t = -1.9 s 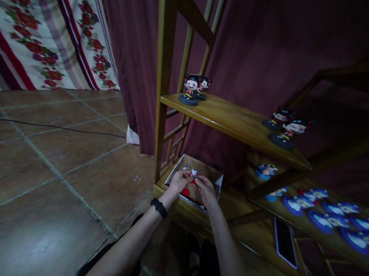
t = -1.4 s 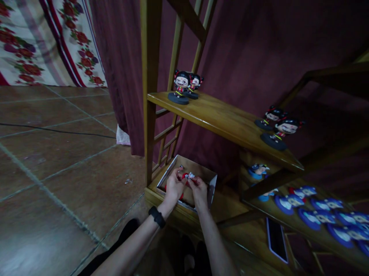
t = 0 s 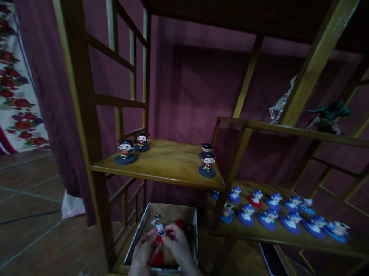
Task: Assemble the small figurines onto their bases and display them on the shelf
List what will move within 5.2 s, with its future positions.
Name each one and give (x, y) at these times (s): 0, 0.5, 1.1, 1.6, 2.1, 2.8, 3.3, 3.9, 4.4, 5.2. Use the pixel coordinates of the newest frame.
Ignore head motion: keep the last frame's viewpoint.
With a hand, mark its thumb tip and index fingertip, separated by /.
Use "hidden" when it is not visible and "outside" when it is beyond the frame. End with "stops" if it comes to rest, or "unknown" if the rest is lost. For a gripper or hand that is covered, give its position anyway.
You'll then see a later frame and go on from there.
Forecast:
small white figurine with round red base: (160, 232) (166, 231) (167, 231) (172, 231) (167, 234) (160, 238) (164, 249) (171, 274) (166, 275) outside
left hand: (160, 232)/(157, 228) (164, 233)/(159, 234) (163, 230)/(163, 226) (167, 237)/(170, 227) (168, 242)/(169, 230) (157, 241)/(156, 237) (162, 255)/(163, 249) outside/(169, 272) (163, 271)/(163, 266) (167, 274)/(167, 266)
right hand: (163, 235)/(163, 231) (164, 235)/(164, 233) (166, 235)/(166, 228) (170, 234)/(171, 226) unknown

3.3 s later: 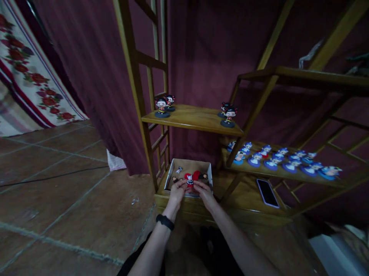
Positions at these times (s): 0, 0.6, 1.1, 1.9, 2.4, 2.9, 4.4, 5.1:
small white figurine with round red base: (190, 181) (196, 193) (193, 193) (194, 193) (193, 193) (199, 191) (203, 193) (195, 192)
left hand: (189, 184)/(188, 181) (195, 198)/(194, 193) (190, 191)/(190, 189) (194, 191)/(193, 189) (191, 192)/(190, 190) (196, 195)/(195, 192) (195, 198)/(199, 190) (199, 200)/(197, 194)
right hand: (195, 186)/(193, 183) (198, 198)/(198, 194) (199, 194)/(198, 192) stops

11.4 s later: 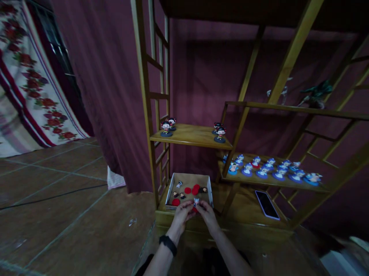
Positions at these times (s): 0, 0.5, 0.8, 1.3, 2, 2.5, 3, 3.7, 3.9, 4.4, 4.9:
small white figurine with round red base: (196, 204) (195, 207) (198, 208) (192, 225) (194, 232) stops
left hand: (194, 205)/(193, 202) (194, 207)/(192, 208) (197, 212)/(195, 208) (198, 238)/(195, 228) (198, 243)/(195, 236) (200, 241)/(197, 230) (199, 240)/(196, 229) (198, 238)/(195, 228) (197, 238)/(194, 228) (198, 236)/(193, 229) (198, 236)/(192, 230)
right hand: (197, 206)/(195, 204) (195, 210)/(193, 206) (198, 210)/(196, 208) (195, 229)/(192, 225) (198, 236)/(195, 230) (199, 233)/(198, 229) stops

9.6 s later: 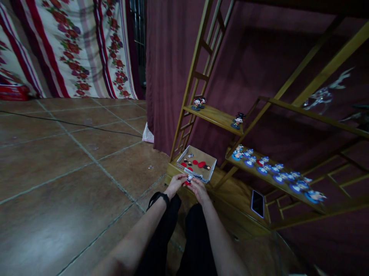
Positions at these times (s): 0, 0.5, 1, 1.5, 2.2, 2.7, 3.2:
left hand: (189, 178)/(189, 177) (190, 180)/(190, 179) (190, 183)/(191, 179) (189, 183)/(190, 179) (190, 185)/(191, 178) stops

